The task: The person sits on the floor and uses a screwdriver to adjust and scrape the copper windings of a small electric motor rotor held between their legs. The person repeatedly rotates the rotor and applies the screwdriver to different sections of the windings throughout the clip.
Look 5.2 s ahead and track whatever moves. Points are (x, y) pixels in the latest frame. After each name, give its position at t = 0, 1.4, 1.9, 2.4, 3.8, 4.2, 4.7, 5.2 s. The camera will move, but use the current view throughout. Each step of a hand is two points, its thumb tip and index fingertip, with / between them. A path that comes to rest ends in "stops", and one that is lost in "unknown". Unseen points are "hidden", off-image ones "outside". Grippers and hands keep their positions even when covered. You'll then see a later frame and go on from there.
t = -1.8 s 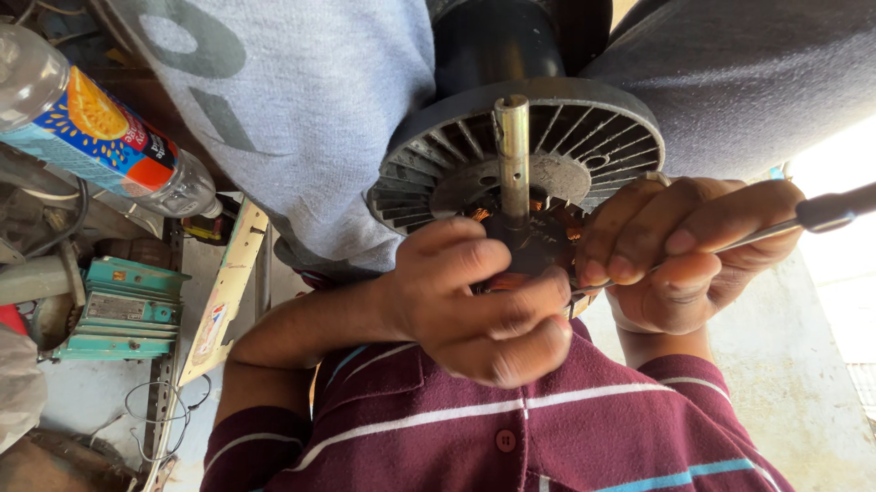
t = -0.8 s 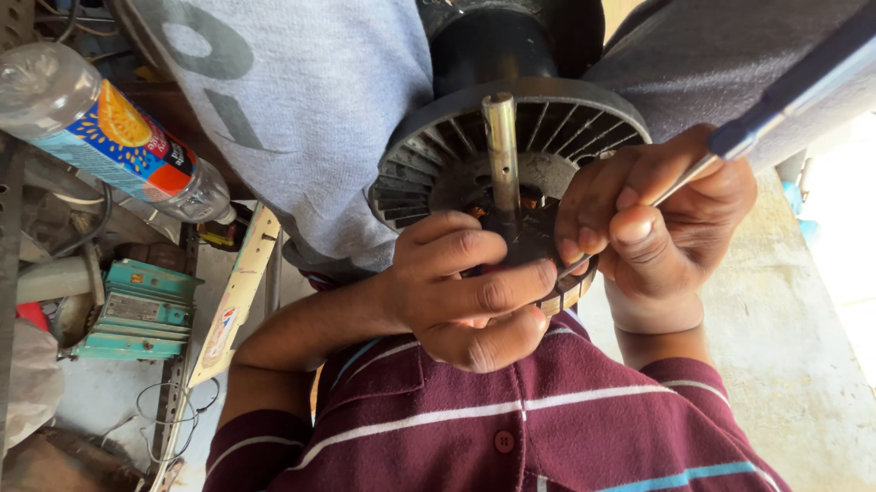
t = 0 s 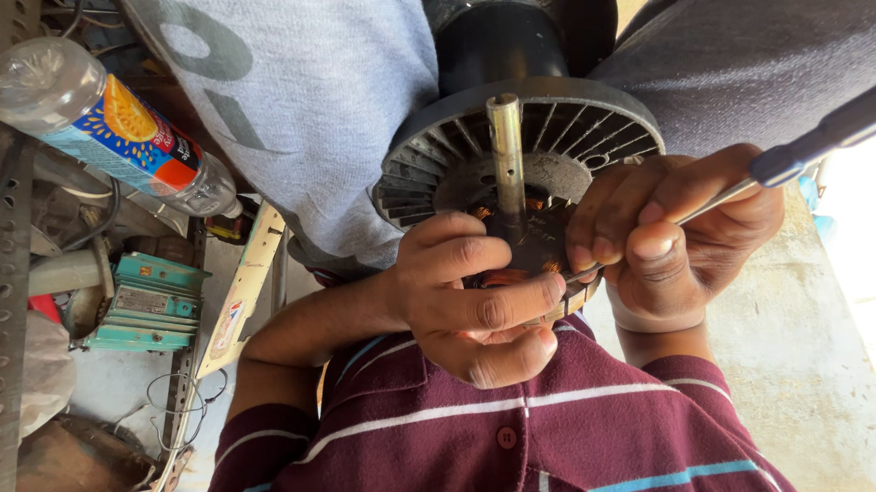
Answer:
motor rotor with copper windings and shaft: (524, 249) (533, 254) (536, 251) (545, 261) (553, 290) (595, 324) (578, 296) (556, 283)
blue-handled screwdriver: (753, 180) (752, 211) (777, 378) (860, 295) (718, 334) outside (839, 394) (771, 369)
left hand: (554, 314)/(543, 340) (551, 305)/(571, 353) (548, 312)/(564, 334) (561, 328)/(541, 330) (569, 305)/(551, 279) (618, 313)/(615, 332) (602, 304)/(581, 278) (548, 311)/(577, 231)
right hand: (665, 231)/(669, 211) (654, 255)/(657, 247) (565, 244)/(589, 251) (724, 323)/(707, 283) (556, 312)/(578, 313) (859, 379)/(841, 313) (766, 376)/(755, 339) (710, 336)/(750, 352)

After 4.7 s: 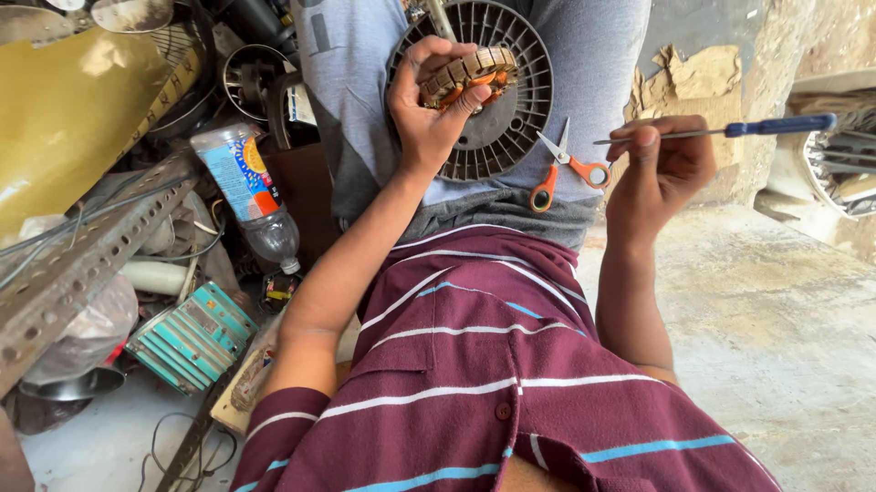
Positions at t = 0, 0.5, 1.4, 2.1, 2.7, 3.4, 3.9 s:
motor rotor with copper windings and shaft: (467, 74) (463, 90) (491, 93) (476, 87) (476, 82) (471, 84) (470, 87)
blue-handled screwdriver: (725, 131) (671, 147) (638, 90) (669, 108) (648, 107) (545, 170) (505, 166)
left hand: (489, 87)/(453, 41) (448, 78)/(451, 35) (498, 35)/(502, 5) (474, 26)/outside (499, 89)/(469, 26) (483, 98)/(449, 54) (483, 96)/(451, 76)
right hand: (648, 129)/(646, 134) (607, 137)/(631, 126) (625, 137)/(622, 112) (660, 116)/(639, 128) (627, 107)/(676, 79) (536, 153)/(554, 167) (496, 157)/(505, 183)

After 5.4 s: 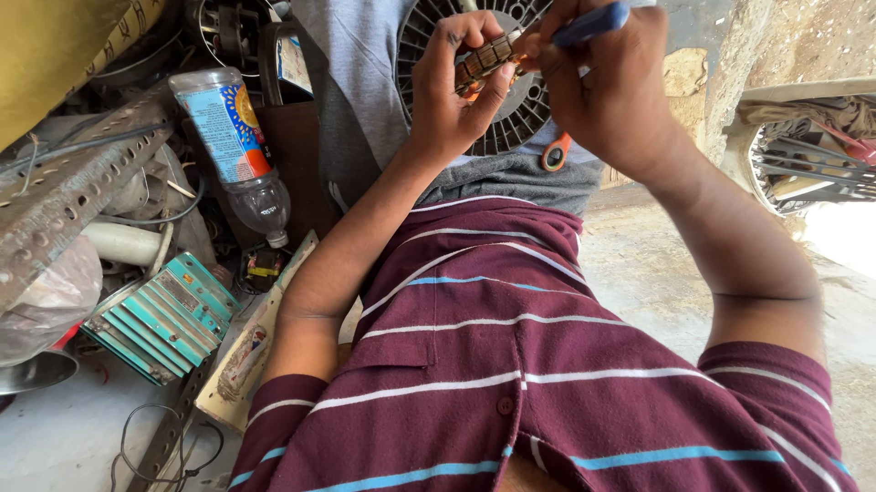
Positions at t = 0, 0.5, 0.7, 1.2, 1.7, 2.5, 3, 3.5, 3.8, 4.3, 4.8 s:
motor rotor with copper windings and shaft: (486, 60) (498, 53) (498, 50) (491, 51) (494, 51) (495, 43) (496, 53) (496, 43) (501, 44) (514, 69) (510, 66)
blue-handled screwdriver: (561, 38) (547, 169) (559, 105) (550, 96) (554, 110) (590, 89) (560, 58) (665, 58) (675, 34) (612, 41) (665, 49)
left hand: (507, 62)/(483, 50) (506, 59)/(482, 41) (505, 58)/(481, 40) (506, 59)/(479, 40) (510, 59)/(484, 39) (506, 49)/(482, 31) (512, 58)/(486, 38) (509, 54)/(482, 31) (526, 63)/(480, 22) (522, 91)/(516, 81) (524, 74)/(498, 56)
right hand: (547, 31)/(546, 42) (510, 107)/(531, 119) (548, 76)/(541, 82) (533, 73)/(545, 82) (527, 81)/(547, 95) (568, 76)/(596, 75) (539, 38)/(550, 41) (616, 44)/(646, 39) (679, 16)/(683, 10) (635, 21)/(612, 44) (683, 43)/(656, 52)

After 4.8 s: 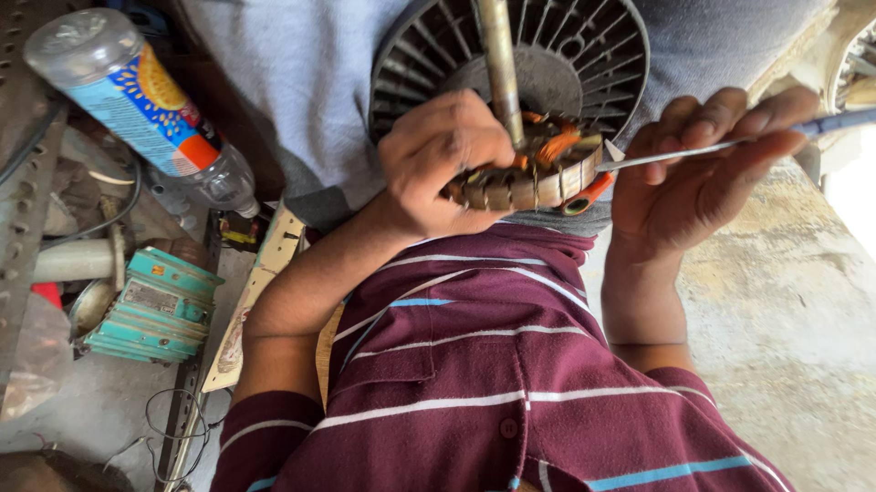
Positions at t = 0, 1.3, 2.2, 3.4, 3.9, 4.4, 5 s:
motor rotor with copper windings and shaft: (527, 167) (517, 180) (507, 197) (511, 202) (520, 292) (509, 289) (498, 285)
blue-handled screwdriver: (760, 138) (649, 195) (580, 275) (645, 289) (648, 198) (641, 252) (615, 278)
left hand: (545, 179)/(512, 152) (540, 194)/(512, 161) (543, 207)/(500, 185) (540, 227)/(518, 170) (644, 314)/(677, 224) (642, 352)/(663, 324) (625, 293)/(653, 281)
right hand: (788, 144)/(745, 133) (663, 205)/(653, 178) (511, 252)/(547, 272) (566, 248)/(576, 245) (573, 168)/(587, 164) (587, 174)/(582, 176) (621, 235)/(656, 224)

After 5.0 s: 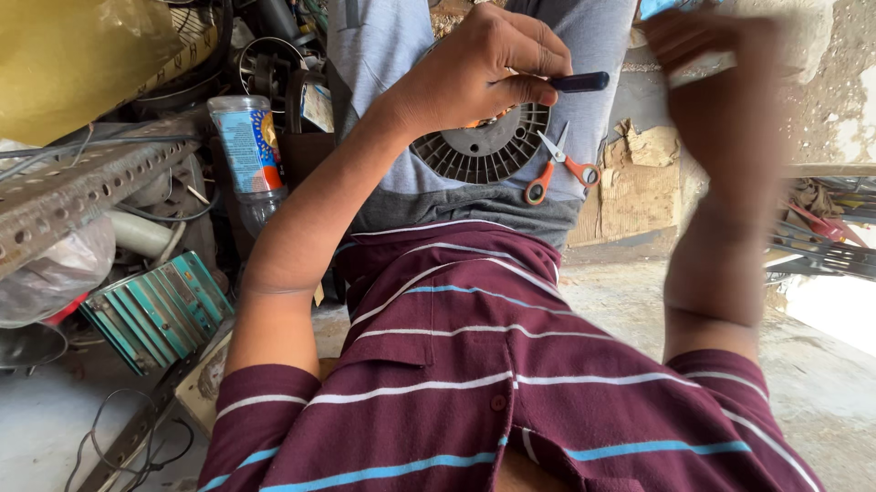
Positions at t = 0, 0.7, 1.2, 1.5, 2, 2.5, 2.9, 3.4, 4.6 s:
motor rotor with copper windings and shaft: (490, 116) (482, 80) (483, 83) (506, 93) (501, 107) (499, 97) (499, 103) (499, 106) (499, 95)
blue-handled screwdriver: (550, 82) (540, 43) (582, 78) (601, 94) (625, 114) (585, 116) (590, 119) (561, 150) (529, 94)
left hand: (559, 99)/(568, 76) (511, 97)/(485, 27) (518, 90)/(495, 58) (542, 104)/(513, 80) (536, 119)/(505, 95) (521, 110)/(502, 96) (508, 111)/(507, 103) (516, 118)/(498, 103) (525, 115)/(501, 84)
right hand: (557, 108)/(572, 93) (569, 22)/(543, 62) (531, 28)/(527, 78) (640, 38)/(604, 72) (757, 53)/(704, 77) (677, 41)/(647, 76) (631, 83)/(637, 115) (609, 127)/(641, 149) outside/(615, 39)

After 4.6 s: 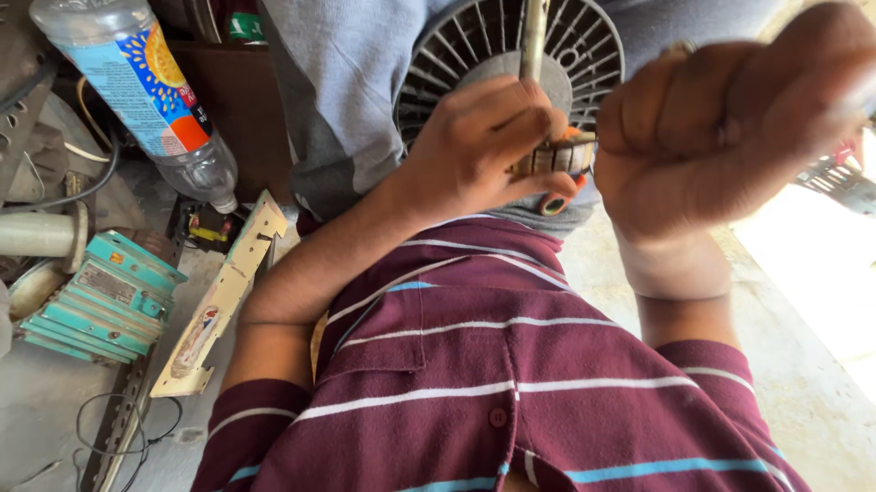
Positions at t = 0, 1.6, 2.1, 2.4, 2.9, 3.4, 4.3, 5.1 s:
motor rotor with copper windings and shaft: (547, 153) (555, 210) (553, 202) (563, 183) (550, 148) (535, 173) (533, 162) (534, 163)
blue-handled screwdriver: (591, 141) (621, 130) (625, 103) (595, 61) (724, 147) (738, 143) (634, 92) (690, 173)
left hand: (579, 202)/(554, 136) (607, 168)/(608, 151) (602, 139)/(596, 135) (579, 159)/(598, 108) (572, 161)/(549, 143) (567, 220)/(533, 175) (536, 187)/(540, 180) (555, 218)/(529, 166)

